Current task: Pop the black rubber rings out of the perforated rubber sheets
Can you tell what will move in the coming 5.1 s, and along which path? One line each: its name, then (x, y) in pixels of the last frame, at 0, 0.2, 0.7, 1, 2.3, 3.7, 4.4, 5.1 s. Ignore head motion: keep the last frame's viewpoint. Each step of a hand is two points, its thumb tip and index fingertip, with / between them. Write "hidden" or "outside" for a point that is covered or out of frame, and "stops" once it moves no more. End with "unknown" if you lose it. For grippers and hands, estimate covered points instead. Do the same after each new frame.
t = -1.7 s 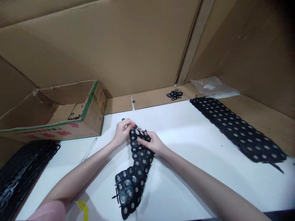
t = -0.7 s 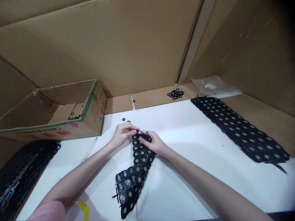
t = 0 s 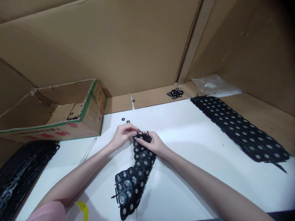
black perforated rubber sheet: (138, 173) (138, 173) (137, 173) (137, 172) (139, 171) (135, 168) stops
left hand: (138, 132)/(138, 132) (138, 132)/(138, 130) (138, 131)/(137, 128) (138, 130)/(136, 127) (123, 115)/(117, 114) (143, 133)/(142, 134) (139, 132)/(142, 129) (127, 121)/(130, 120)
right hand: (136, 139)/(135, 137) (137, 140)/(135, 138) (136, 141)/(136, 139) (137, 140)/(136, 139) (139, 140)/(135, 135) (139, 137)/(141, 141) (139, 136)/(139, 137) (139, 136)/(138, 134)

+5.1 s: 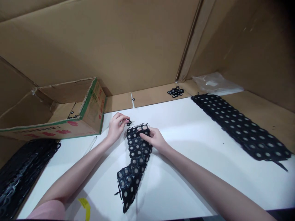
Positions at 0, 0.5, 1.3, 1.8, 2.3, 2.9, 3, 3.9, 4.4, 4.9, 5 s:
small black rubber ring: hidden hidden hidden hidden hidden hidden hidden (137, 130) (126, 113) (124, 118) (124, 118)
left hand: (127, 119)/(130, 119) (138, 132)/(139, 129) (140, 131)/(138, 132) (139, 131)/(138, 132) (138, 131)/(138, 130) (134, 129)/(139, 132) (133, 129)/(139, 131) (137, 128)/(137, 129) (125, 113)/(126, 113) (136, 128)/(137, 129) (133, 124)/(135, 126)
right hand: (139, 135)/(137, 132) (140, 134)/(140, 131) (136, 140)/(137, 139) (137, 141)/(140, 141) (137, 141)/(142, 139) (137, 140)/(144, 138) (137, 140)/(144, 139) (137, 142)/(139, 140) (137, 141)/(138, 137) (138, 139)/(137, 134) (138, 136)/(139, 137)

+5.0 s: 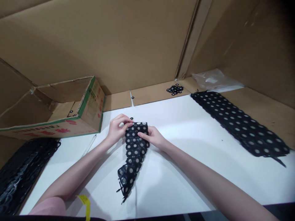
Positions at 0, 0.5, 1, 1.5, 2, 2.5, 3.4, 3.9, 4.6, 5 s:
left hand: (132, 122)/(134, 124) (141, 129)/(143, 129) (137, 122)/(141, 126) (127, 117)/(129, 117) (138, 130)/(140, 129) (137, 126)/(137, 129) (136, 125)/(136, 129) (128, 115)/(130, 115) (141, 134)/(145, 129) (142, 128)/(143, 129)
right hand: (137, 134)/(138, 135) (137, 134)/(146, 138) (138, 134)/(141, 138) (137, 133)/(137, 132) (135, 137)/(138, 135) (136, 135)/(135, 134) (135, 137)/(134, 134) (135, 137)/(134, 131) (136, 135)/(141, 137) (138, 132)/(146, 137)

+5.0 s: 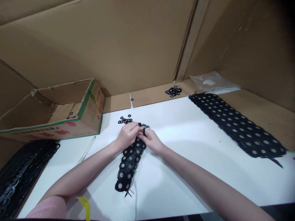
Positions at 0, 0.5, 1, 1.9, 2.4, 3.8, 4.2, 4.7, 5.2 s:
black perforated rubber sheet: (131, 155) (132, 154) (132, 153) (136, 157) (137, 157) (133, 151) (133, 149) (135, 149) (136, 150)
left hand: (141, 130)/(142, 131) (137, 125)/(142, 129) (126, 113)/(128, 114) (137, 131)/(138, 131) (137, 127)/(138, 132) (133, 124)/(134, 124) (140, 133)/(143, 129) (137, 128)/(142, 131) (137, 126)/(142, 130)
right hand: (137, 134)/(145, 138) (138, 133)/(145, 137) (136, 135)/(135, 134) (135, 137)/(135, 136) (136, 137)/(138, 138) (135, 138)/(137, 135) (135, 136)/(141, 139) (135, 136)/(146, 139) (135, 135)/(142, 140)

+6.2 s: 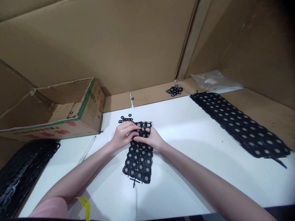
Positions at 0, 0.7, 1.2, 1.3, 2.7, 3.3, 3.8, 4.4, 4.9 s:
black perforated rubber sheet: (140, 150) (142, 149) (142, 149) (142, 148) (138, 141) (139, 141) (139, 140) (143, 142) (143, 142)
left hand: (138, 131)/(141, 130) (138, 131)/(140, 129) (135, 121)/(136, 124) (135, 120)/(136, 123) (141, 132)/(144, 128) (140, 125)/(142, 130) (129, 116)/(131, 116) (139, 129)/(142, 129) (138, 128)/(142, 127)
right hand: (134, 139)/(136, 134) (135, 137)/(135, 130) (135, 138)/(136, 131) (135, 138)/(136, 130) (137, 135)/(141, 138) (137, 135)/(146, 139) (137, 131)/(139, 135) (136, 135)/(138, 135) (137, 134)/(138, 133)

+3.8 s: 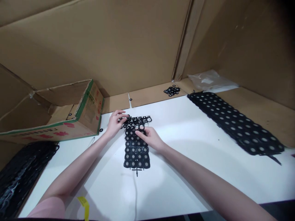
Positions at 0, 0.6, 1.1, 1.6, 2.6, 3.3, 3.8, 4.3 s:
left hand: (126, 117)/(129, 116) (137, 129)/(139, 129) (135, 128)/(139, 127) (130, 118)/(133, 121) (141, 133)/(143, 128) (139, 125)/(143, 128) (137, 124)/(141, 127) (125, 118)/(128, 117)
right hand: (135, 132)/(137, 135) (134, 135)/(136, 135) (134, 134)/(136, 133) (134, 136)/(134, 132) (135, 133)/(139, 136) (137, 134)/(144, 137) (137, 134)/(139, 137) (135, 132)/(136, 131)

